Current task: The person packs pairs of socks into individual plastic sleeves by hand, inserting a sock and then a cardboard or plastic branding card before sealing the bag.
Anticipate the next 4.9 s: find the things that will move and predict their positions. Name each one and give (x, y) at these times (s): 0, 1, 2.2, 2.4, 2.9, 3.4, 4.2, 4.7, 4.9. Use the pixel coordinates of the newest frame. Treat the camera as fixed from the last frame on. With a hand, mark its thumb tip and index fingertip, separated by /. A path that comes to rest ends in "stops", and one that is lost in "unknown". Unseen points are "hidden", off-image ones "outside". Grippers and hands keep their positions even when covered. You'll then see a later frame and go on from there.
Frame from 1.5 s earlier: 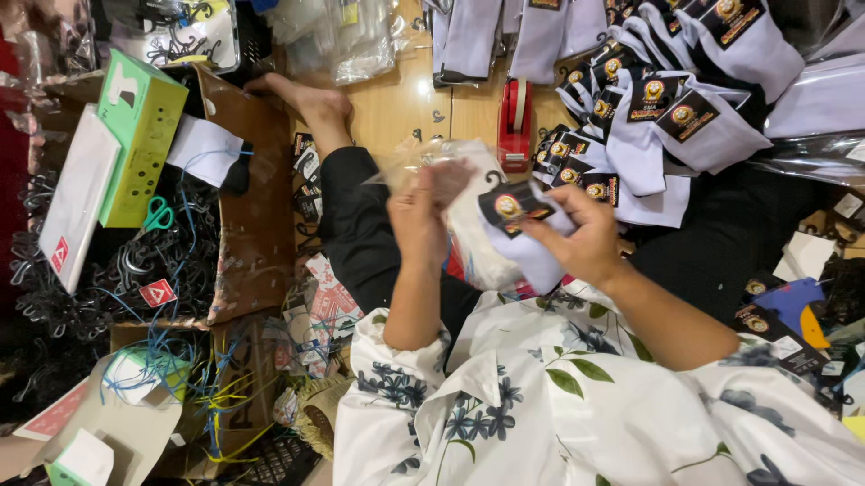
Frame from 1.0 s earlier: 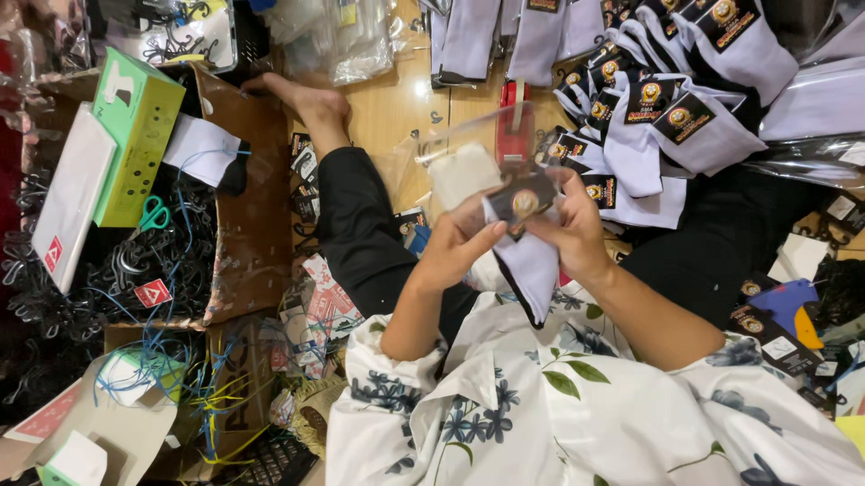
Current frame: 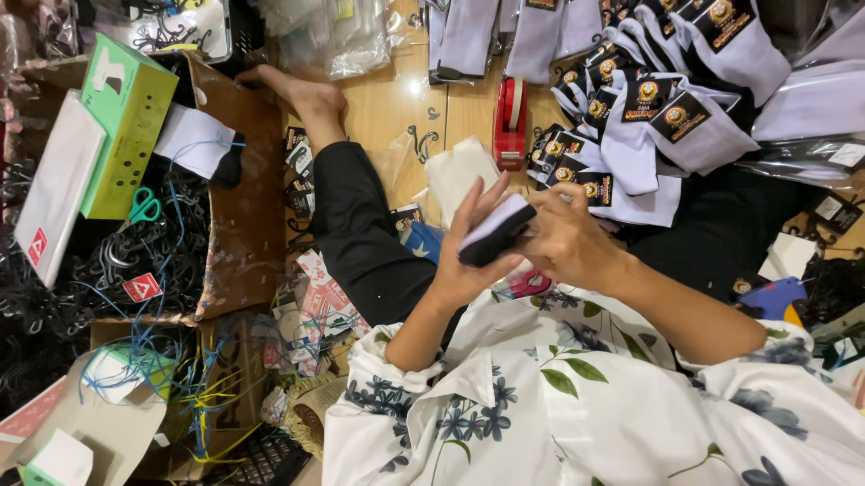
white and black sock pair with label: (496, 229) (491, 251) (485, 251) (492, 253) (522, 139) hidden hidden hidden hidden
clear plastic sleeve: (496, 240) (491, 264) (485, 251) (492, 253) (522, 139) hidden hidden hidden hidden
white and black sock pair with label: (632, 200) (632, 200) (632, 200) (632, 200) (632, 200) (625, 192) (562, 226) (526, 224) (542, 211)
clear plastic sleeve: hidden hidden hidden hidden hidden hidden (470, 164) (456, 154) (524, 147)
left hand: (525, 260)/(479, 177) (469, 207)/(462, 194) (455, 232)/(453, 217) (474, 233)/(467, 219) (486, 210)/(456, 167) (446, 218)/(447, 225) (441, 154)/(449, 164) (484, 172)/(466, 139) (539, 206)/(528, 172)
right hand: (513, 244)/(517, 252) (512, 321)/(504, 326) (513, 165)/(512, 168) (496, 163)/(502, 170) (519, 150)/(541, 128) (605, 202)/(603, 176) (554, 223)/(553, 180) (534, 220)/(542, 187) (537, 207)/(545, 166)

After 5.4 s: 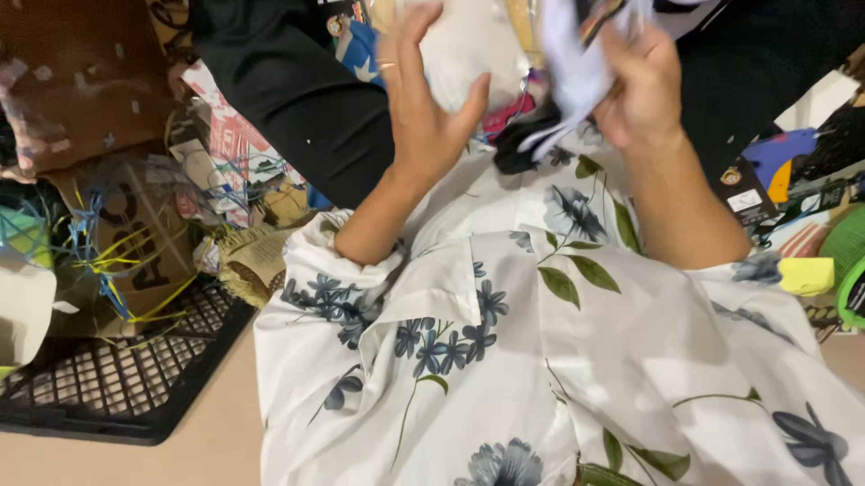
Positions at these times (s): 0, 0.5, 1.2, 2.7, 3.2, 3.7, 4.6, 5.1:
white and black sock pair with label: (570, 74) (539, 69) (534, 35) (498, 26) (484, 84) (425, 59) (476, 52) hidden
clear plastic sleeve: (615, 20) (580, 29) (522, 43) (497, 51) (485, 89) (430, 70) (475, 60) hidden
left hand: (481, 75)/(436, 14) (535, 144)/(497, 36) (509, 215)/(604, 170) (494, 108)/(484, 93) (436, 25)/outside (362, 13)/(383, 21) (423, 39)/outside (425, 32)/(416, 30)
right hand: (601, 31)/(597, 24) (550, 105)/(531, 106) (558, 39)/(554, 52) (566, 44)/outside (512, 2)/outside outside (483, 26)/outside outside

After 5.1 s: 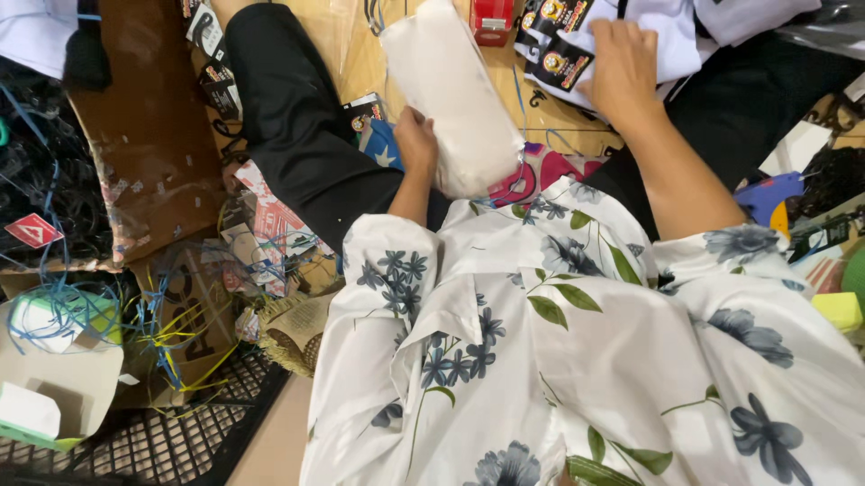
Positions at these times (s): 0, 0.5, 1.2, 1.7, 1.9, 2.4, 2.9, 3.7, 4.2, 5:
white and black sock pair with label: (608, 68) (593, 59) (484, 153) (516, 128) (526, 197) (520, 142) (531, 87) (465, 167) (480, 180) (471, 158)
clear plastic sleeve: hidden (469, 92) (423, 76) (500, 75) (511, 169) (520, 156) (531, 89) (472, 181) (480, 180) (471, 158)
left hand: (428, 121)/(420, 120) (431, 86)/(441, 85) (441, 92)/(420, 34) (484, 167)/(486, 114) (476, 183)/(505, 129) (524, 199)/(498, 111) (485, 199)/(537, 193) (433, 106)/(398, 73) (418, 134)/(442, 105) (405, 126)/(425, 128)
right hand: (575, 79)/(588, 30) (599, 75)/(606, 55) (500, 150)/(511, 148) (522, 120)/(521, 124) (520, 144)/(509, 148) (522, 157)/(529, 156) (538, 98)/(523, 115) (509, 222)/(506, 213) (497, 113)/(491, 96) (483, 44)/(482, 51)

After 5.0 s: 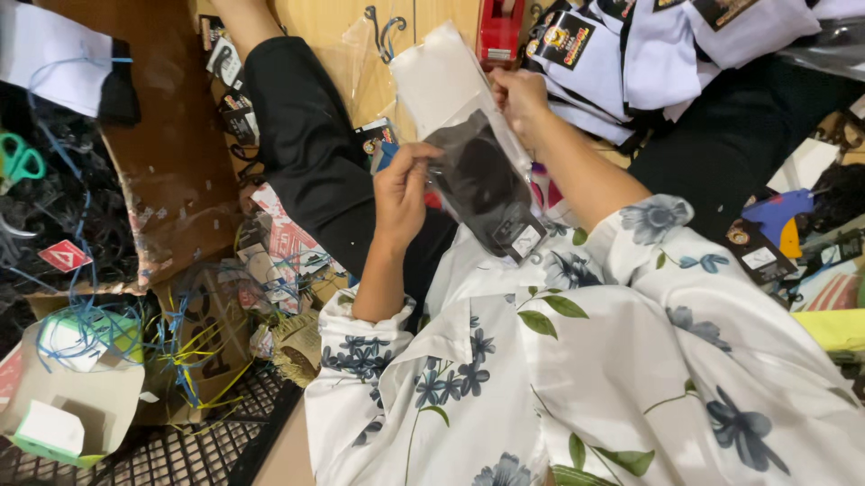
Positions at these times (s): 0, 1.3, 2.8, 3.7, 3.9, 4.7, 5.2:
white and black sock pair with label: hidden hidden (560, 156) (553, 186) (549, 106) (530, 96) (531, 115)
clear plastic sleeve: hidden hidden (433, 90) (491, 133) (517, 161) (523, 124) (530, 123)
left hand: (421, 157)/(439, 159) (460, 146)/(423, 143) (468, 74)/(457, 73) (542, 186)/(573, 142) (510, 171)/(521, 128) (558, 183)/(497, 65) (460, 133)/(549, 153)
right hand: (492, 71)/(492, 77) outside (564, 146)/(587, 113) (549, 136)/(540, 143) (743, 85)/(603, 140) (549, 125)/(559, 142) (527, 152)/(532, 147)

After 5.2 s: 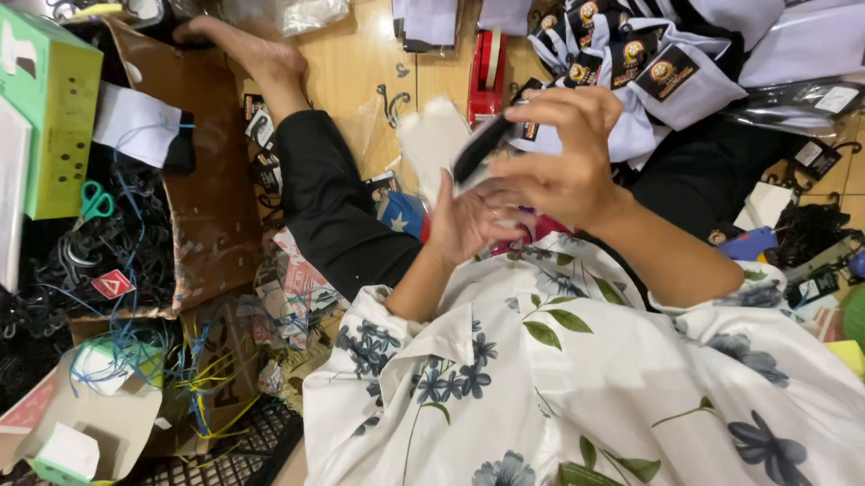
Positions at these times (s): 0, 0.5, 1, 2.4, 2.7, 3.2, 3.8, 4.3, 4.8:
white and black sock pair with label: (487, 146) (488, 229) (482, 236) (451, 207) (452, 205) (466, 180) hidden hidden hidden
clear plastic sleeve: (487, 151) (488, 239) (482, 246) (451, 207) (452, 205) (466, 180) hidden hidden hidden
white and black sock pair with label: (556, 129) (556, 129) (556, 129) (556, 129) (556, 129) (556, 129) (549, 128) (544, 157) (550, 135)
left hand: (444, 169)/(517, 184) (477, 177)/(472, 152) (487, 196)/(485, 172) (403, 183)/(411, 178) (401, 182)/(410, 178) (446, 185)/(457, 177) (439, 187)/(421, 182) (397, 166)/(399, 173) (406, 119)/(410, 122)
right hand: (486, 172)/(490, 169) (492, 185)/(489, 134) (508, 183)/(511, 179) (488, 115)/(498, 101) (483, 130)/(476, 131) (467, 175)/(481, 115) (524, 108)/(538, 91) (526, 167)/(531, 132) (564, 115)/(556, 100)

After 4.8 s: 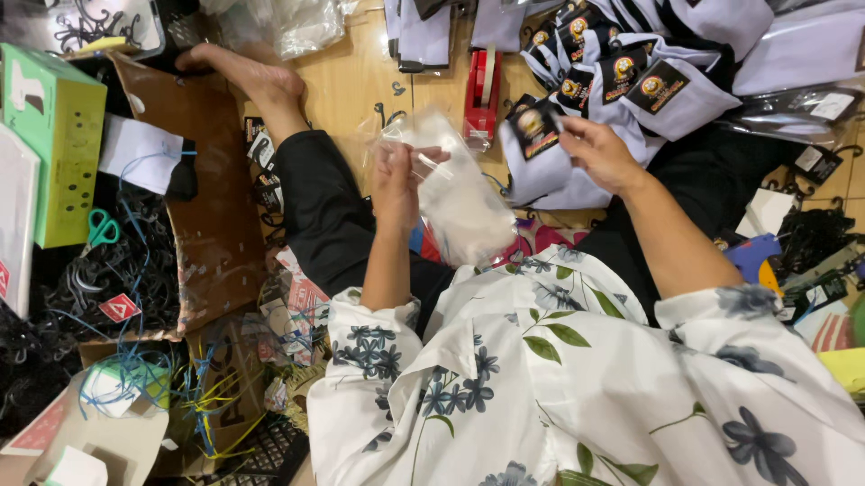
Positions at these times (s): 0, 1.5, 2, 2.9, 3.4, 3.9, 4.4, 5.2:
white and black sock pair with label: (543, 155) (509, 185) (454, 171) (470, 201) (473, 246) (474, 186) (473, 241) (465, 231)
clear plastic sleeve: (422, 165) (489, 113) (480, 234) (470, 208) (473, 255) (474, 203) (473, 241) (465, 231)
left hand: (399, 147)/(403, 149) (458, 205)/(435, 153) (489, 236)/(477, 194) (436, 190)/(501, 182) (471, 202)/(458, 168) (479, 224)/(469, 221) (422, 201)/(428, 171) (431, 213)/(425, 196)
right hand: (556, 136)/(548, 121) (515, 165)/(513, 163) (486, 237)/(469, 206) (474, 245)/(477, 228) (474, 200)/(480, 179) (519, 136)/(515, 106) (466, 191)/(461, 183) (476, 151)/(477, 154)

